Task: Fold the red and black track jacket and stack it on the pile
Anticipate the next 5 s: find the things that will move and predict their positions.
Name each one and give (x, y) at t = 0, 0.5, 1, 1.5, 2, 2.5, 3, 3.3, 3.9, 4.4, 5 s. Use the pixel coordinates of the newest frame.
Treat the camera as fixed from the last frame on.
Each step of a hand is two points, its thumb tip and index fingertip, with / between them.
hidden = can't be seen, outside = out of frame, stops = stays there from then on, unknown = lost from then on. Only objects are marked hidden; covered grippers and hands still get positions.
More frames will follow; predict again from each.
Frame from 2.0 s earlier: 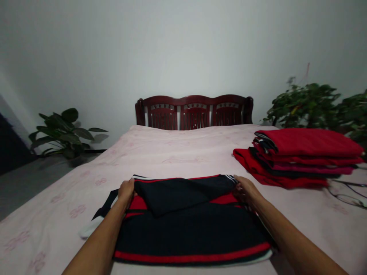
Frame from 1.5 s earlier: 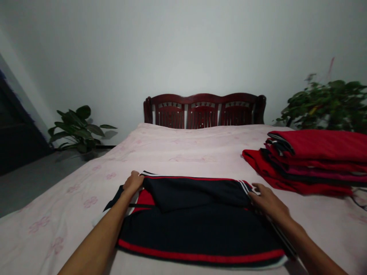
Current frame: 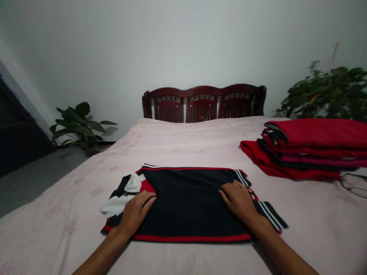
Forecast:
left hand: (153, 199)/(155, 199) (167, 205)/(168, 189) (156, 173)/(154, 165) (152, 177)/(149, 169) (136, 191)/(136, 183) (153, 188)/(152, 179) (163, 196)/(164, 188) (158, 196)/(161, 194) stops
right hand: (220, 190)/(222, 193) (223, 195)/(224, 183) (226, 193)/(228, 182) (225, 193)/(228, 182) (225, 193)/(228, 182) (225, 193)/(227, 182) (225, 189)/(228, 181) (227, 188)/(229, 180) stops

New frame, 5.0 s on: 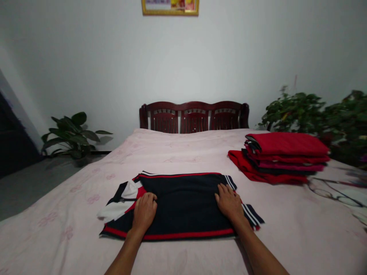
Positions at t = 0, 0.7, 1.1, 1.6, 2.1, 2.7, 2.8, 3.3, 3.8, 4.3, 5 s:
red and black track jacket: (181, 206) (178, 206) (177, 206) (177, 208) (172, 207) (159, 208) (159, 207) (159, 206) (157, 206) (158, 205) (164, 208)
left hand: (152, 201)/(156, 199) (152, 201)/(156, 199) (152, 201)/(156, 198) (219, 213)/(218, 191) (226, 201)/(217, 180) (154, 193)/(161, 187) (154, 187)/(161, 182) (203, 218)/(203, 203) (204, 239)/(207, 213) (204, 242)/(208, 216) (189, 193)/(184, 183)
right hand: (217, 193)/(218, 185) (218, 191)/(217, 185) (229, 190)/(230, 192) (226, 189)/(232, 196) unknown

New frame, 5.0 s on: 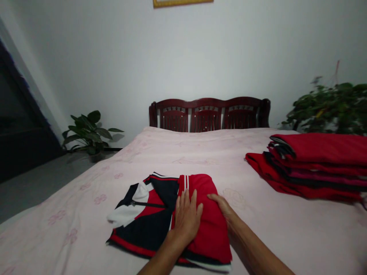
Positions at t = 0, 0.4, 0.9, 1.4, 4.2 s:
red and black track jacket: (172, 219) (197, 222) (163, 210) (162, 210) (339, 142)
left hand: (202, 204)/(195, 191) (226, 209)/(218, 195) (154, 180)/(171, 183) unknown
right hand: (208, 195)/(203, 194) (239, 197)/(224, 196) (163, 191)/(161, 182) (156, 228)/(153, 211) (347, 153)/(362, 149)

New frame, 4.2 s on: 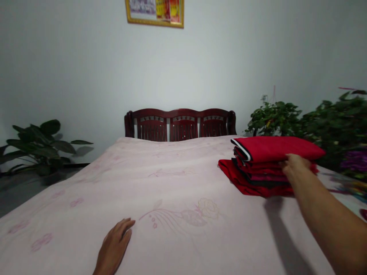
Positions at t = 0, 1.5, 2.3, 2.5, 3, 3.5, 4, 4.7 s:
right hand: (284, 157)/(291, 154) (205, 216)/(199, 213) stops

